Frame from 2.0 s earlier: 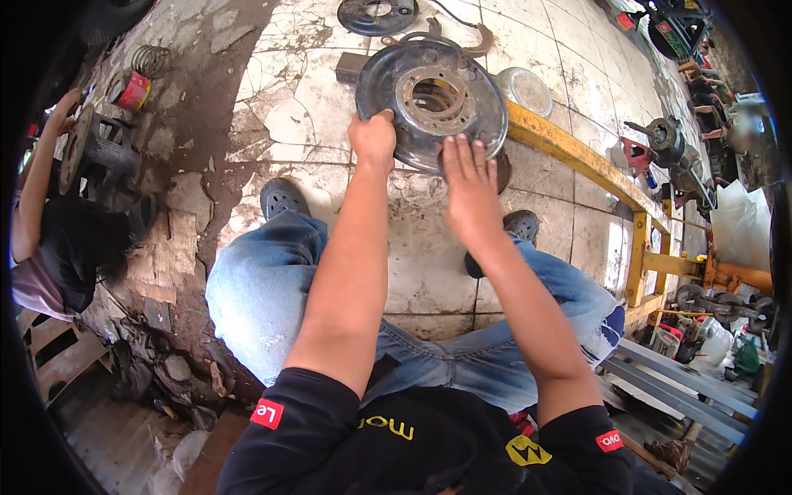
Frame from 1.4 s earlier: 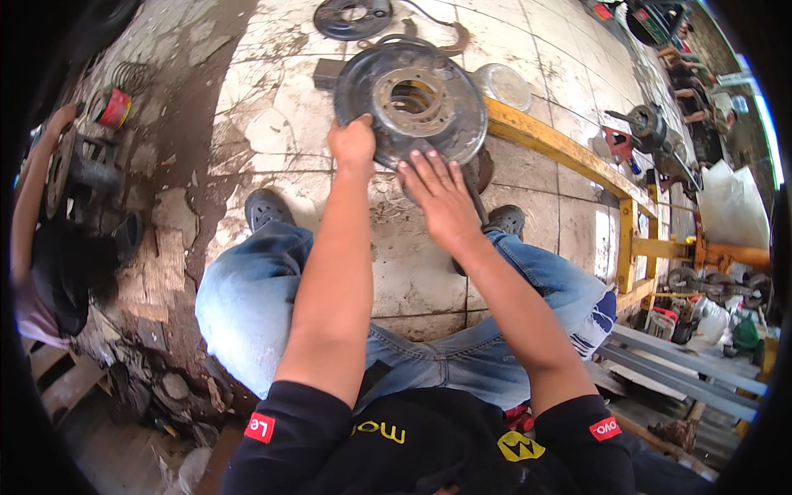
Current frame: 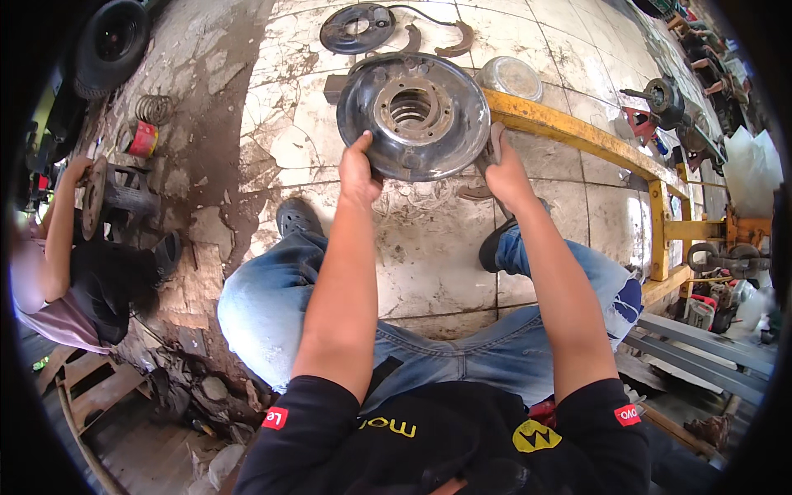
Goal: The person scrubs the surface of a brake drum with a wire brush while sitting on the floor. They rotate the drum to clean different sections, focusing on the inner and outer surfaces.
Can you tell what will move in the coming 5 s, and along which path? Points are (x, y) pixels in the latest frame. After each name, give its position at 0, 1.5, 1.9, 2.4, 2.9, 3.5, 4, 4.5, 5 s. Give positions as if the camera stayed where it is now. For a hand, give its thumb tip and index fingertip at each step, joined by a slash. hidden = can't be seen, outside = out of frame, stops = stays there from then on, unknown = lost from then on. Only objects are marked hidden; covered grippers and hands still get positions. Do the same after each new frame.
small grey-brown abrasive pad: (494, 141) hidden hidden hidden (449, 169) (448, 169) (442, 168) (454, 154) hidden
left hand: (369, 132)/(380, 131) (391, 135)/(389, 129) (384, 130)/(386, 130) (388, 131)/(384, 130) (386, 133)/(384, 132) (389, 134)/(387, 129) (391, 136)/(387, 134) (396, 135)/(390, 130) (397, 137)/(392, 134)
right hand: (489, 164)/(497, 126) (470, 177)/(453, 133) (470, 190)/(451, 150) (461, 178)/(454, 138) (457, 187)/(449, 148) (455, 186)/(448, 149) (457, 194)/(448, 154) (466, 175)/(457, 135) (471, 183)/(464, 139)

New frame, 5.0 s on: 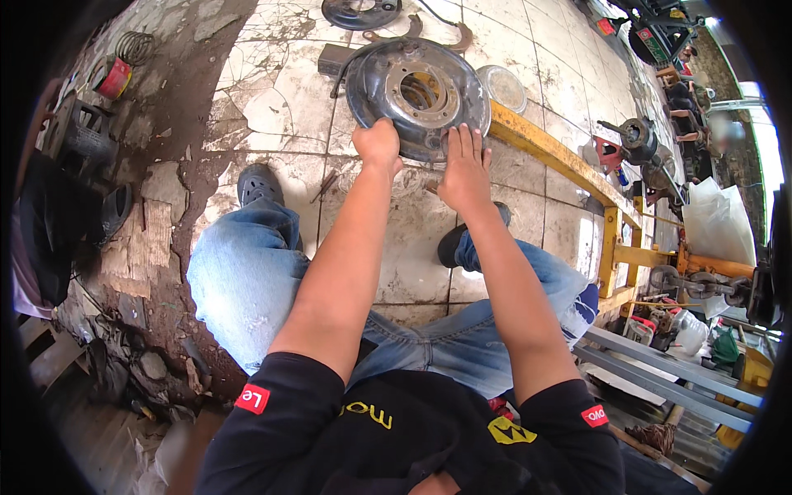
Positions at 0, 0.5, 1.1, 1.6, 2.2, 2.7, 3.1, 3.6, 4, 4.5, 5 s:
small grey-brown abrasive pad: hidden hidden (469, 147) (446, 151) (467, 139) (461, 142) (453, 142) (474, 142) (491, 141) (506, 130) hidden
left hand: (388, 118)/(380, 115) (387, 118)/(382, 116) (374, 109)/(372, 108) (383, 119)/(384, 116) (376, 103)/(383, 106) (386, 122)/(387, 116) (374, 127)/(375, 120) stops
right hand: (450, 178)/(453, 134) (474, 164)/(471, 122) (460, 179)/(477, 130) (447, 181)/(453, 136) (458, 168)/(469, 124) (455, 169)/(467, 128) (455, 167)/(458, 126) (467, 169)/(464, 127) (492, 166)/(486, 125) (482, 165)/(490, 122) (464, 169)/(438, 132)

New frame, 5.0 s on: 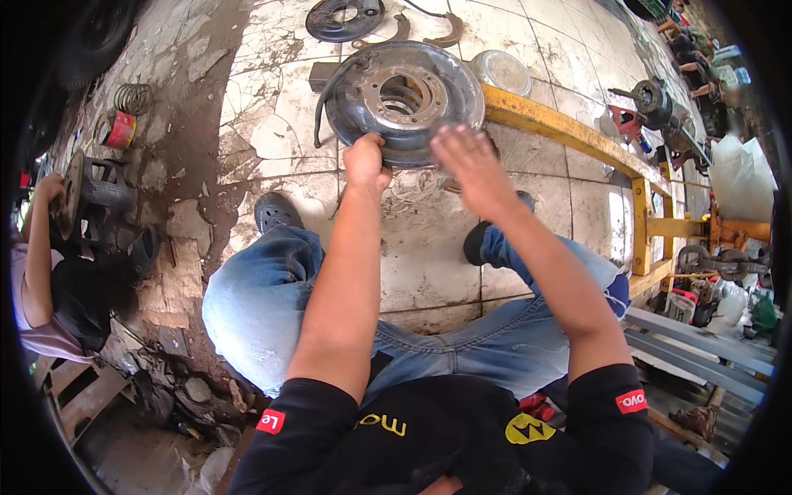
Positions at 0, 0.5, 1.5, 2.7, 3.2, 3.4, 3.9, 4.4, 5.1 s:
small grey-brown abrasive pad: hidden hidden hidden hidden (461, 132) (427, 142) (483, 114) (454, 144) hidden
right hand: (474, 166)/(440, 133) (466, 173)/(438, 136) (460, 172)/(448, 127) (465, 174)/(444, 129) (467, 167)/(451, 123) (459, 173)/(431, 134) (486, 163)/(479, 111) (473, 161)/(459, 128) (458, 165)/(437, 136)

